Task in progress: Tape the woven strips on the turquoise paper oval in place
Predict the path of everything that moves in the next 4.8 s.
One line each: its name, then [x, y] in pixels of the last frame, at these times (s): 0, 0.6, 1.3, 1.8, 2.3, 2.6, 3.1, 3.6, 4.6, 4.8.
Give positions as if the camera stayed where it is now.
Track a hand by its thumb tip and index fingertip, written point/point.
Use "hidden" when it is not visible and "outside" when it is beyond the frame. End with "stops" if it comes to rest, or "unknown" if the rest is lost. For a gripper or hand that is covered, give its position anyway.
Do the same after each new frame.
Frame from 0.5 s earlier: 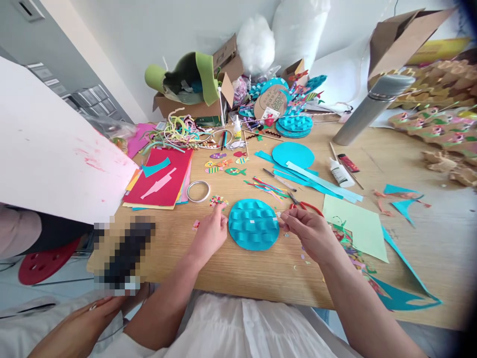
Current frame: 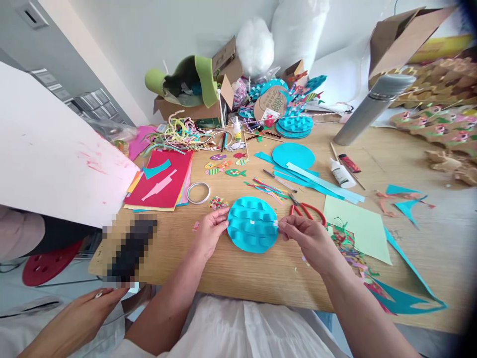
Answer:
left hand: [234, 222]/[233, 207] [240, 218]/[240, 207] [237, 219]/[240, 207] [237, 219]/[240, 208] [238, 215]/[239, 208] [237, 214]/[239, 209] [236, 213]/[239, 207] [231, 211]/[230, 208] [235, 226]/[235, 224] [234, 224]/[233, 220]
right hand: [277, 221]/[278, 228] [242, 215]/[242, 222] [242, 212]/[241, 217] [242, 212]/[241, 217] [243, 212]/[242, 218] [242, 213]/[241, 218] [243, 212]/[247, 226] [281, 206]/[275, 207] [283, 211]/[275, 208] [280, 212]/[275, 210]

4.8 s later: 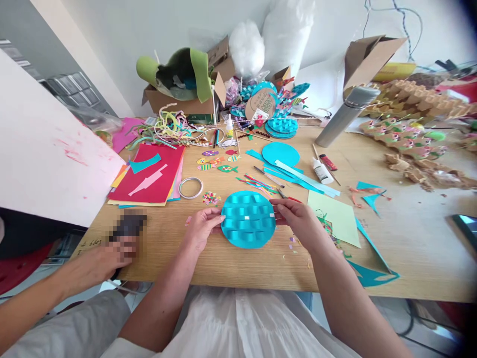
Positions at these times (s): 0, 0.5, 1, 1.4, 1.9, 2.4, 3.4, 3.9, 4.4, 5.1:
white tape roll: [190, 188] [190, 188] [190, 188] [191, 184] [230, 187] [227, 203] [230, 208] [237, 214] [241, 216] [244, 216]
red-handled scissors: [285, 200] [285, 200] [285, 200] [285, 200] [285, 200] [285, 200] [293, 195] [271, 226] [272, 226] [276, 227]
left hand: [229, 216]/[227, 213] [229, 216]/[228, 206] [216, 210]/[219, 201] [198, 190]/[199, 191] [229, 199]/[229, 202] [233, 207]/[235, 199] [237, 194]/[233, 200] [242, 197]/[238, 204] [245, 200]/[241, 208] [248, 202]/[244, 209]
right hand: [272, 204]/[267, 203] [274, 212]/[268, 209] [288, 206]/[286, 208] [290, 200]/[290, 203] [249, 191]/[246, 191] [248, 196]/[247, 203] [296, 202]/[292, 202] [255, 233]/[263, 237] [252, 232]/[262, 239] [254, 232]/[268, 240]

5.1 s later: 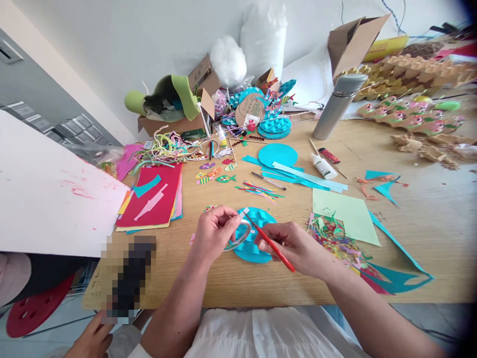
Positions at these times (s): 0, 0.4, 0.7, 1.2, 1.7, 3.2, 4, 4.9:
white tape roll: [236, 235] [234, 236] [233, 237] [194, 208] [193, 210] [222, 209] [224, 211] [215, 220]
red-handled scissors: [270, 243] [269, 243] [266, 241] [282, 230] [277, 247] [268, 260] hidden [290, 206]
small white tape piece: hidden hidden [244, 211] [264, 201] [258, 219] [235, 224] [240, 229] [267, 233]
right hand: [252, 248]/[270, 254] [252, 247]/[275, 254] [256, 241]/[276, 251] [274, 233]/[290, 243] [273, 248]/[282, 255] [266, 255]/[278, 256] [272, 211]/[272, 216] [266, 234]/[269, 240]

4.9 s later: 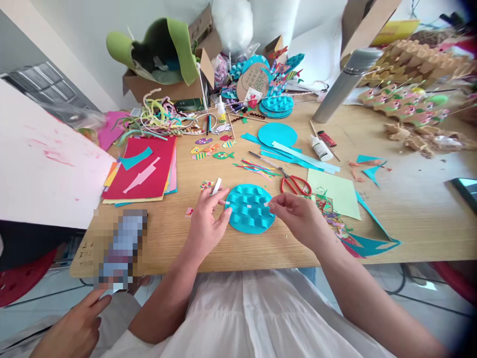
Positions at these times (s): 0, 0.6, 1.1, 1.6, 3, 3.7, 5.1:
white tape roll: [215, 191] [213, 214] [202, 210] [221, 224] [231, 225] [231, 225] [227, 220]
small white tape piece: [267, 205] [267, 202] [262, 224] stops
left hand: [230, 207]/[231, 191] [208, 215]/[206, 195] [225, 225]/[241, 205] [242, 237]/[259, 227] [249, 236]/[261, 227] [250, 237]/[261, 227] [246, 239]/[261, 226]
right hand: [267, 205]/[268, 212] [270, 200]/[271, 206] [262, 222]/[265, 232] [261, 223]/[263, 233] [261, 223]/[262, 233] [261, 223]/[261, 232] [274, 233]/[262, 227]

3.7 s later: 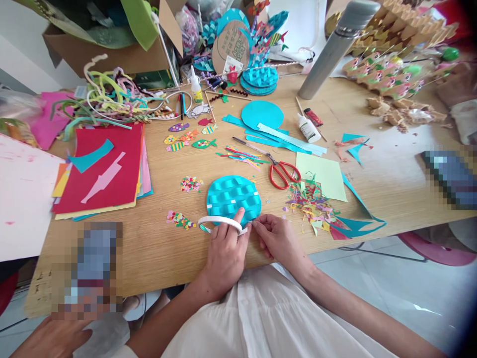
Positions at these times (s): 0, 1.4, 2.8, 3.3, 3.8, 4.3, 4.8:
white tape roll: [220, 226] [214, 221] [223, 245] [220, 238] [219, 228] stops
red-handled scissors: [280, 171] [280, 171] [280, 171] [279, 170] [285, 188] [265, 250] [263, 249]
left hand: [241, 236]/[252, 224] [237, 239]/[252, 223] [230, 240]/[227, 242] [231, 232]/[227, 231] [231, 220]/[227, 223] [226, 217]/[223, 219] [227, 218]/[223, 220]
right hand: [252, 220]/[252, 229] [267, 230]/[253, 223] [253, 218]/[243, 207] [281, 168]/[286, 170] [280, 190]/[278, 190] [244, 255]/[261, 254] [243, 251]/[256, 255]

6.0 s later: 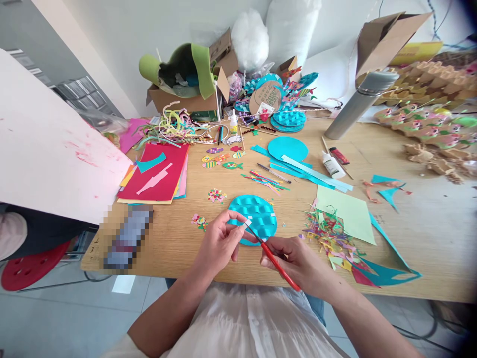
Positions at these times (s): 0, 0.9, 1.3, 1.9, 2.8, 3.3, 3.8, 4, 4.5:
white tape roll: [238, 231] hidden hidden [235, 247] [241, 240] [234, 240] [230, 254] [233, 251] [224, 244]
red-handled scissors: [274, 259] [275, 263] [275, 265] [277, 269] [281, 263] [292, 248] [288, 209] [294, 209] [294, 209]
small white tape piece: hidden hidden hidden hidden [253, 230] [245, 217] [240, 217] [244, 219] [245, 222]
left hand: [249, 225]/[246, 225] [253, 227]/[247, 234] [252, 229]/[251, 236] [246, 230]/[249, 239] [251, 239]/[255, 234] [244, 237]/[246, 219] [239, 249]/[236, 218] [241, 253]/[237, 217] [235, 252]/[240, 226]
right hand: [254, 260]/[272, 268] [263, 261]/[281, 270] [265, 259]/[279, 266] [268, 262]/[280, 270] [267, 263]/[287, 269] [277, 240]/[292, 251] [288, 207]/[291, 215] [251, 222]/[253, 228] [243, 226]/[248, 231]

